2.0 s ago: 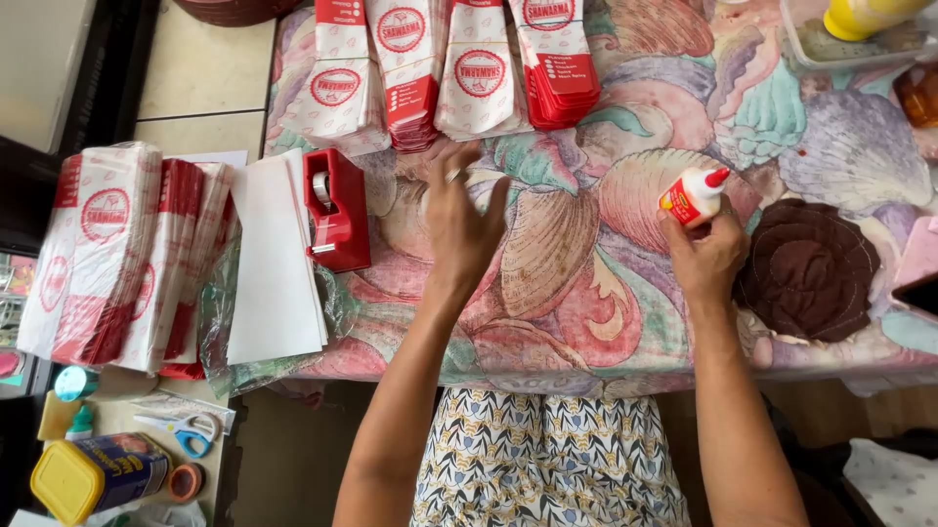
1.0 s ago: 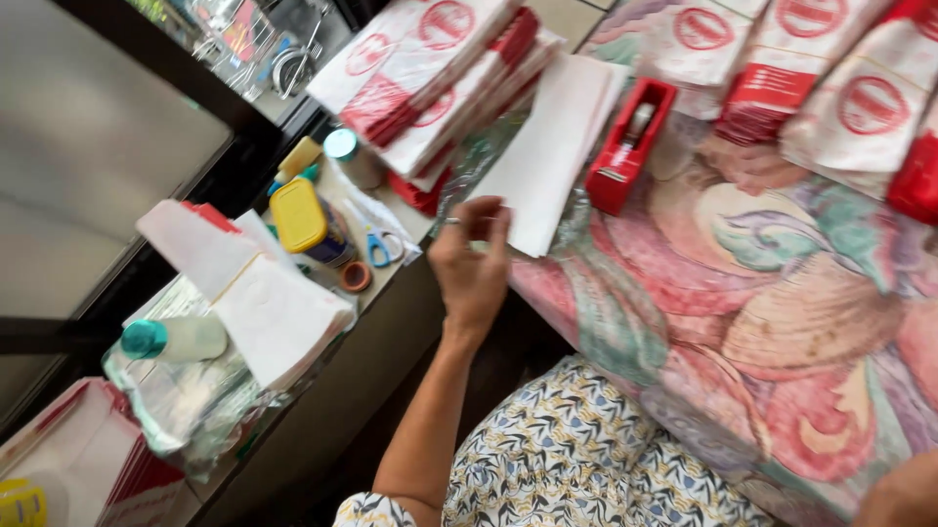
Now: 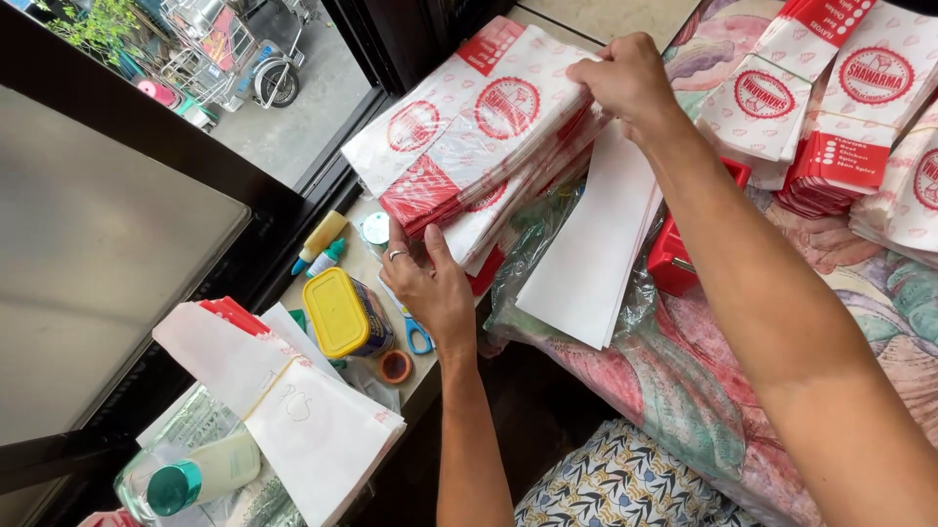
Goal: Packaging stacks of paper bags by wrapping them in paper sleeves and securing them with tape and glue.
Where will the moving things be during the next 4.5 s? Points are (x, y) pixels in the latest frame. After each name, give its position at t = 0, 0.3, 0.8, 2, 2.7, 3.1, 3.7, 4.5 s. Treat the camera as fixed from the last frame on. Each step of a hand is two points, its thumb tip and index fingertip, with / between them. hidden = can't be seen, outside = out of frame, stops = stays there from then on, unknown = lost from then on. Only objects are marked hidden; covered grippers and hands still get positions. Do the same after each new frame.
red tape dispenser: (682, 242) (682, 242) hidden (791, 256) outside stops
plastic-wrapped pack of red and white paper bags: (469, 124) (518, 161) (823, 231) (574, 429) outside outside outside outside
left hand: (429, 230)/(388, 219) (460, 276)/(446, 274) (667, 378)/(652, 371) outside/(542, 511) outside outside outside outside
right hand: (574, 76)/(589, 80) (627, 102)/(631, 99) outside (751, 290)/(887, 259) outside outside outside outside

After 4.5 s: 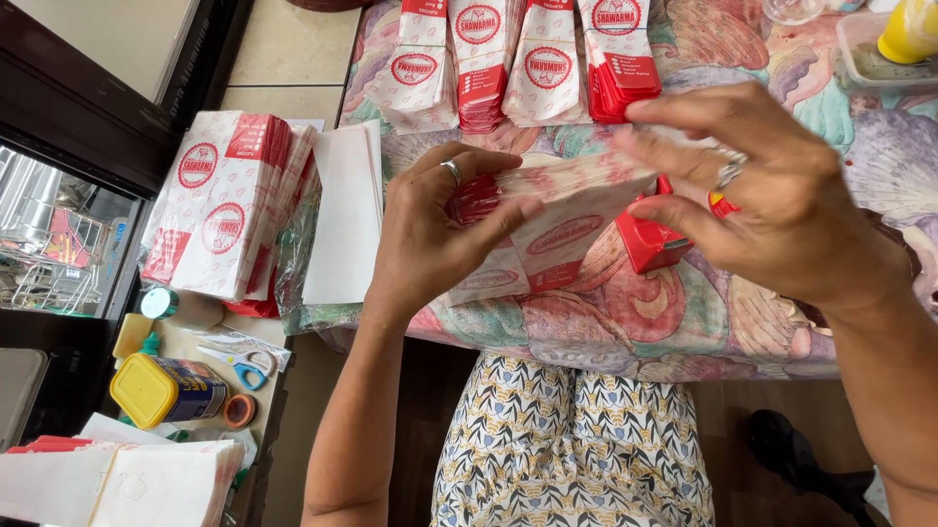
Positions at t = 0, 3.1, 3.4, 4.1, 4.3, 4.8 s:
plastic-wrapped pack of red and white paper bags: (550, 222) hidden (510, 198) (516, 257) (501, 269) (479, 262)
left hand: (536, 205)/(519, 163) (500, 426)/(443, 206) (454, 205)/(422, 141) (525, 234)/(508, 229) (476, 242)/(420, 200) (432, 241)/(412, 226)

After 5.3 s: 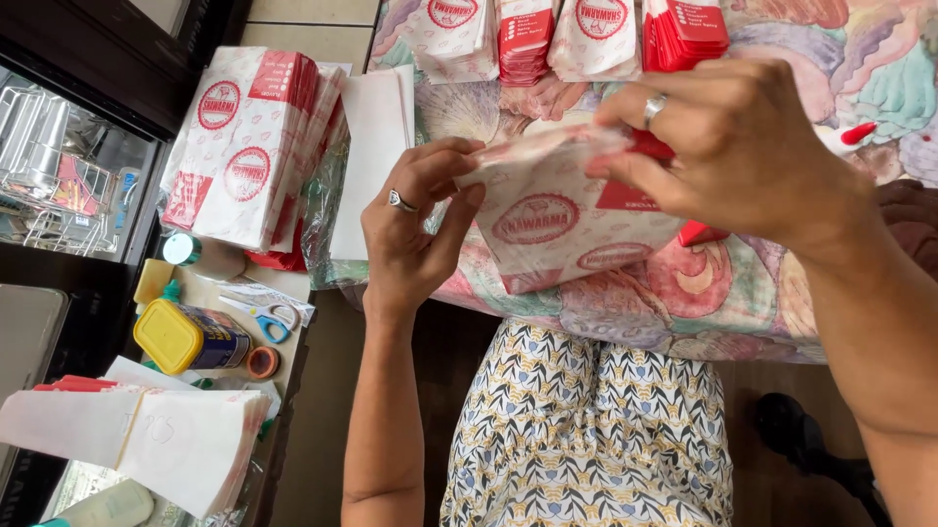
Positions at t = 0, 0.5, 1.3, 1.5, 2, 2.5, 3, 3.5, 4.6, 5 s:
plastic-wrapped pack of red and white paper bags: (564, 208) (573, 219) (597, 219) (597, 217) (589, 208) (589, 206) (601, 210) (530, 252) (585, 234) (580, 225)
left hand: (473, 186)/(469, 166) (474, 215)/(471, 208) (477, 233)/(468, 228) (476, 229)/(467, 223) (469, 224)/(457, 213) (468, 222)/(455, 214) (478, 222)/(470, 211) (434, 226)/(471, 199) (488, 246)/(418, 204) (475, 207)/(482, 179)
right hand: (585, 161)/(615, 130) (570, 182)/(606, 146) (733, 191)/(733, 201) (729, 197)/(729, 198) (755, 221)/(758, 216) (740, 250)/(744, 247) (824, 225)/(822, 226) (551, 196)/(558, 211) (489, 197)/(510, 203) (550, 167)/(546, 142)

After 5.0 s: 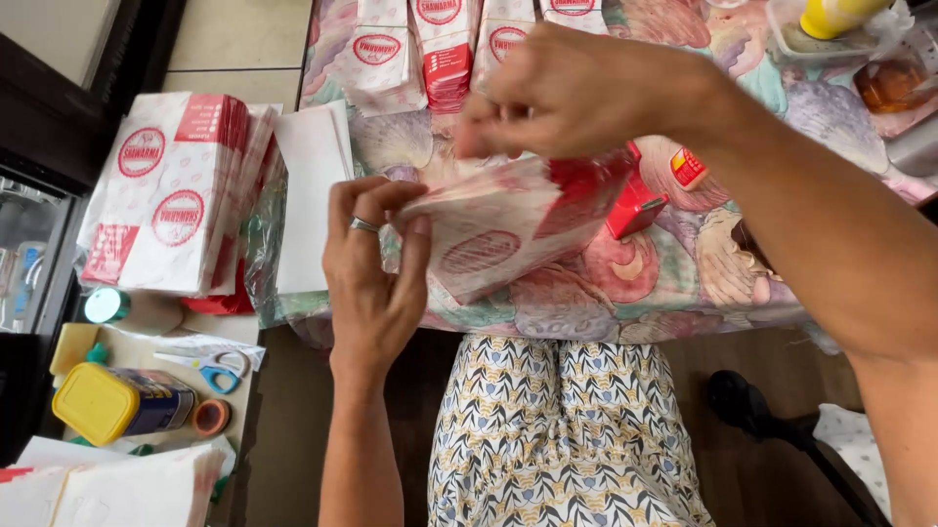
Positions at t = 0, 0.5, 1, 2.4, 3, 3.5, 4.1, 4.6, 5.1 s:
plastic-wrapped pack of red and white paper bags: (513, 220) (530, 209) (543, 199) (551, 178) (546, 179) (507, 210) (515, 218) (550, 213) (535, 202)
left hand: (416, 215)/(419, 188) (496, 178)/(482, 160) (502, 151)/(494, 146) (494, 138)/(486, 140) (490, 141)/(485, 140) (417, 111)/(494, 132) (486, 165)/(490, 143) (510, 205)/(464, 132) (491, 174)/(499, 106)
right hand: (480, 173)/(474, 154) (560, 211)/(541, 148) (556, 151)/(558, 115) (666, 218)/(668, 216) (698, 211)/(703, 212) (560, 103)/(542, 132) (534, 115)/(529, 130) (525, 181)/(517, 180) (559, 212)/(525, 136)

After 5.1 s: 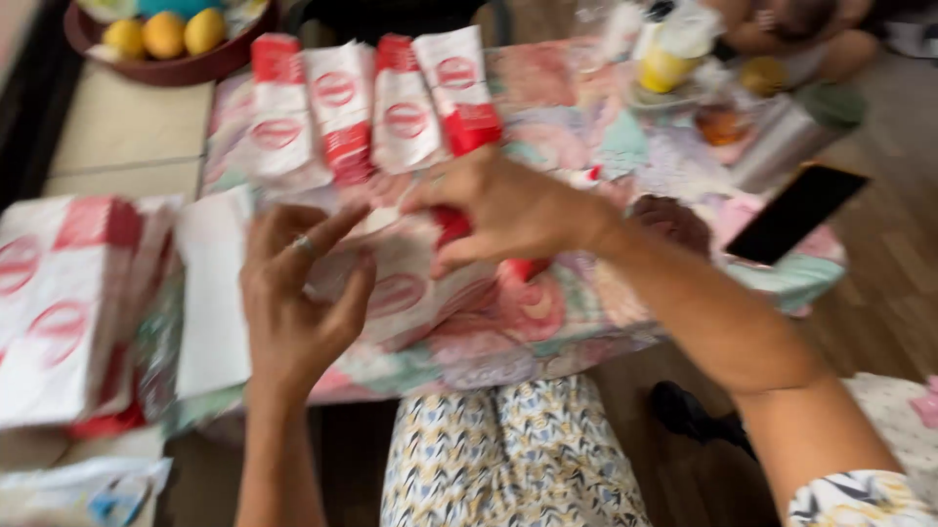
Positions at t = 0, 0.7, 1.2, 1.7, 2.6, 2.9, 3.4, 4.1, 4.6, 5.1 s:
plastic-wrapped pack of red and white paper bags: (410, 278) (438, 281) (443, 265) (431, 264) (438, 272) (428, 273) (411, 295) (445, 291) (449, 322) (444, 272)
left hand: (364, 259)/(357, 200) (436, 261)/(415, 242) (424, 257)/(401, 217) (418, 258)/(390, 237) (422, 272)/(403, 236) (382, 280)/(397, 227) (434, 297)/(396, 268) (431, 270)/(411, 285) (426, 311)/(418, 291) (448, 260)/(449, 209)
right hand: (436, 284)/(393, 219) (530, 232)/(528, 184) (535, 236)/(536, 244) (550, 244)/(554, 245) (592, 249)/(596, 247) (493, 208)/(524, 212) (459, 226)/(465, 222) (464, 235)/(445, 237) (436, 295)/(424, 291) (477, 288)/(458, 209)

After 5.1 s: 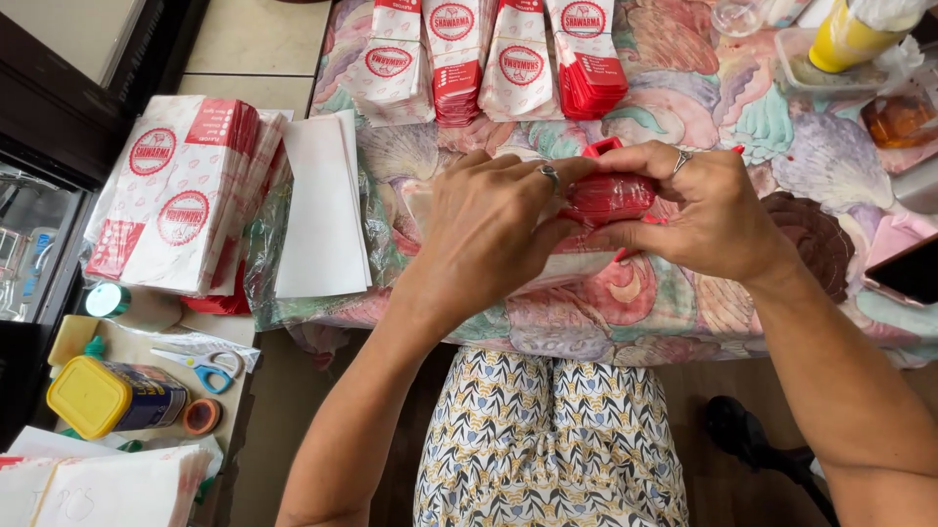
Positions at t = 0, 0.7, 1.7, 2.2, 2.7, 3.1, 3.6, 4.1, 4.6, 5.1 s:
plastic-wrapped pack of red and white paper bags: (564, 227) (550, 226) (556, 218) (559, 218) (563, 218) (544, 227) (522, 244) (530, 253) (560, 249) (565, 245)
left hand: (573, 215)/(588, 160) (559, 214)/(561, 176) (555, 193)/(557, 181) (557, 191)/(556, 181) (560, 187)/(561, 175) (529, 181)/(563, 172) (535, 219)/(520, 188) (587, 195)/(534, 184) (574, 232)/(528, 184) (580, 240)/(553, 171)
right hand: (593, 251)/(595, 162) (599, 243)/(625, 141) (649, 218)/(651, 219) (671, 252)/(671, 256) (661, 256)/(668, 256) (736, 204)/(757, 207) (593, 158)/(592, 165) (586, 160)/(590, 169) (603, 183)/(590, 170) (578, 225)/(558, 213)

